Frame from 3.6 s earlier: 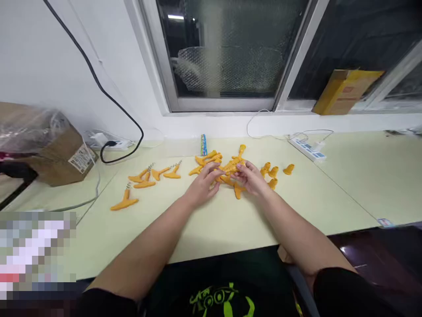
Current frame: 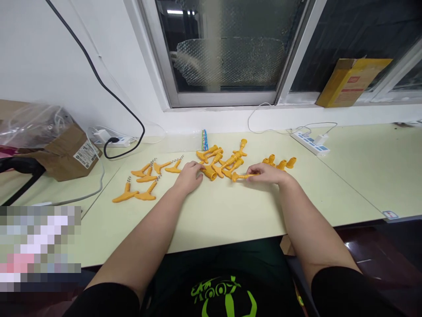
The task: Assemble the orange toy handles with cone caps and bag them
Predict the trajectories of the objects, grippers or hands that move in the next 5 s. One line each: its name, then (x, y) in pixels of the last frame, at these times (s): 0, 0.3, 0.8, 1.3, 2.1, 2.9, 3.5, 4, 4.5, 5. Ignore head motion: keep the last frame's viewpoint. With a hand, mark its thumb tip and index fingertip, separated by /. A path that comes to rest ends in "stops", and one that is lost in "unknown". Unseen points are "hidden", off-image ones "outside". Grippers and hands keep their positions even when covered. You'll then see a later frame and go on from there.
orange T-handle corkscrew: (239, 177) (235, 163) (220, 170) (214, 175) (211, 173) (213, 170) (207, 170) (174, 175) (170, 195) (169, 189)
orange cone cap: (255, 175) (249, 164) (237, 175) (232, 176) (231, 175) (233, 172) (233, 171) (254, 160) (260, 166) hidden
left hand: (201, 175)/(205, 170) (206, 174)/(210, 163) (212, 176)/(221, 169) (211, 176)/(210, 166) (210, 169)/(206, 181) (210, 173)/(210, 172) (208, 168)/(202, 173) (176, 180)/(174, 177) (169, 202)/(170, 200) (168, 198)/(172, 192)
right hand: (247, 180)/(249, 177) (242, 165)/(241, 163) (231, 168)/(229, 173) (226, 180)/(229, 176) (226, 178)/(226, 175) (228, 175)/(228, 171) (229, 174)/(230, 172) (251, 163)/(250, 159) (259, 168)/(257, 160) (243, 173)/(236, 167)

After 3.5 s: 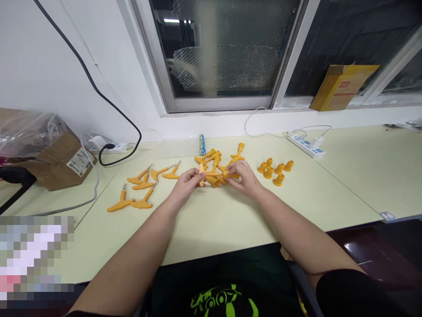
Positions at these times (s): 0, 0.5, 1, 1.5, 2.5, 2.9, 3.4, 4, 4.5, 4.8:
orange T-handle corkscrew: (206, 176) (172, 182) (168, 203) (167, 197) (162, 198) stops
orange T-handle corkscrew: hidden hidden hidden hidden (219, 178) (212, 179) (211, 178) (182, 169) (187, 187) (187, 190)
orange cone cap: (231, 176) (252, 164) (259, 169) hidden hidden hidden hidden hidden hidden hidden
orange cone cap: hidden hidden hidden hidden (233, 175) (232, 177) (232, 177) (242, 170) (250, 172) (249, 172)
left hand: (207, 173)/(201, 179) (174, 187)/(172, 183) (167, 209)/(168, 208) (166, 205)/(170, 199) (213, 187)/(215, 173) (209, 180)/(207, 172) (209, 182)/(209, 174) (189, 172)/(179, 173) (190, 190)/(191, 188) (191, 193)/(190, 191)
right hand: (227, 179)/(229, 177) (250, 168)/(248, 163) (258, 172)/(256, 164) (242, 177)/(235, 172) (232, 169)/(236, 172) (227, 180)/(231, 176) (229, 181)/(225, 174) (236, 172)/(238, 167) (249, 174)/(250, 170) (227, 182)/(225, 172)

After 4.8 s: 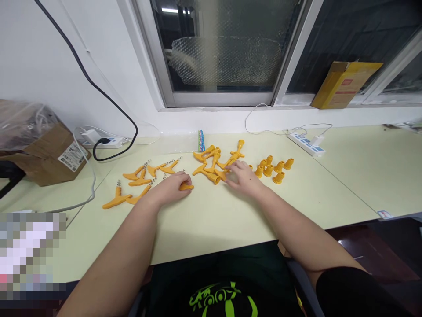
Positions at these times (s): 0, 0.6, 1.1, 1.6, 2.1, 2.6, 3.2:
orange T-handle corkscrew: (200, 170) (202, 179) (208, 177) (207, 180) (202, 174) (198, 171) (190, 172)
orange cone cap: (214, 178) (218, 183) (224, 175) (226, 177) (225, 174) (233, 168) (244, 168)
left hand: (189, 190)/(188, 188) (188, 188)/(187, 186) (197, 183)/(201, 167) (204, 184)/(204, 179) (200, 169)/(201, 170) (193, 168)/(194, 165) (194, 175)/(191, 172)
right hand: (226, 180)/(224, 170) (219, 189)/(217, 184) (227, 172)/(227, 171) (226, 172)/(229, 173) (228, 178)/(232, 177) (231, 173)/(233, 166) (243, 169)/(244, 167)

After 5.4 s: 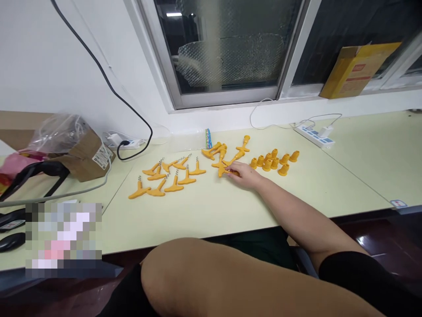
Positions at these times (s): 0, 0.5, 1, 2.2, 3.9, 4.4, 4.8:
orange T-handle corkscrew: (222, 168) (224, 169) (224, 166) (219, 168) hidden (141, 197) (144, 191)
orange cone cap: (235, 173) (236, 172) (237, 168) (235, 172) (282, 176) (291, 173) (290, 173)
right hand: (229, 174)/(226, 171) (229, 174)/(226, 171) (231, 171)/(227, 168) (228, 176)/(230, 173) (280, 181)/(277, 175) (289, 172)/(296, 164) (251, 180)/(246, 171)

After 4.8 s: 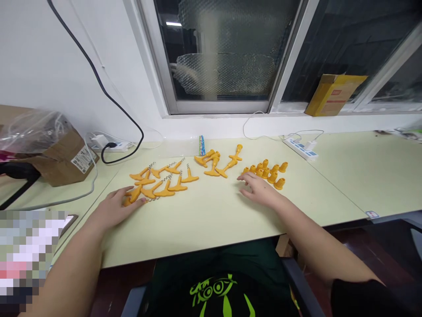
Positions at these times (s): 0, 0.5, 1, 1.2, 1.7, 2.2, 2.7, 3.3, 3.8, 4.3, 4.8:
orange T-handle corkscrew: (222, 172) (222, 172) (225, 180) (223, 177) (209, 175) (208, 176) (199, 176) (165, 173) (167, 176) hidden hidden
orange T-handle corkscrew: (212, 172) (212, 172) (212, 172) (212, 172) (212, 172) (212, 172) (212, 172) (212, 172) (212, 172) (210, 173) (211, 184)
orange cone cap: (232, 163) (232, 164) (233, 167) (233, 169) (224, 176) (225, 174) (227, 174) (231, 176) (245, 176) hidden hidden
orange cone cap: hidden hidden hidden hidden hidden hidden hidden (216, 162) (216, 162) (216, 162) (218, 172)
left hand: (144, 197)/(132, 187) (153, 187)/(140, 176) (207, 182)/(207, 174) (212, 185)/(216, 177) (215, 176)/(212, 171) (212, 180)/(208, 175) (199, 172)/(200, 173) (173, 173)/(166, 171) (176, 178)/(169, 173) (206, 178)/(209, 169) (215, 191)/(217, 189)
right hand: (243, 190)/(238, 181) (227, 179)/(223, 169) (221, 184)/(225, 180) (220, 180)/(224, 178) (219, 175)/(214, 171) (223, 168)/(225, 173) (224, 176)/(224, 175) (231, 182)/(227, 175) (246, 181)/(247, 178) (251, 177)/(253, 171) (225, 186)/(224, 181)

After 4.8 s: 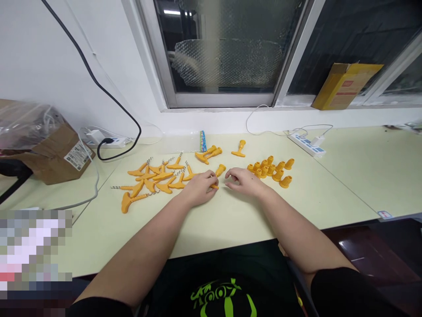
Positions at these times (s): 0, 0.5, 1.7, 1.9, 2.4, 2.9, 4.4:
orange T-handle corkscrew: (214, 183) (204, 176) (202, 174) (207, 169) (202, 173) (180, 161) hidden
orange cone cap: (220, 170) (223, 174) (226, 175) (229, 171) (228, 172) (231, 174) hidden
left hand: (217, 189)/(219, 187) (202, 166)/(200, 168) (200, 167)/(202, 166) (207, 175)/(205, 171) (201, 166)/(201, 166) (183, 163)/(180, 160) (202, 162)/(206, 160)
right hand: (228, 184)/(227, 179) (224, 180)/(221, 167) (224, 179)/(225, 174) (227, 173)/(228, 171) (228, 176)/(228, 173) (231, 179)/(229, 170) (239, 174)/(240, 170)

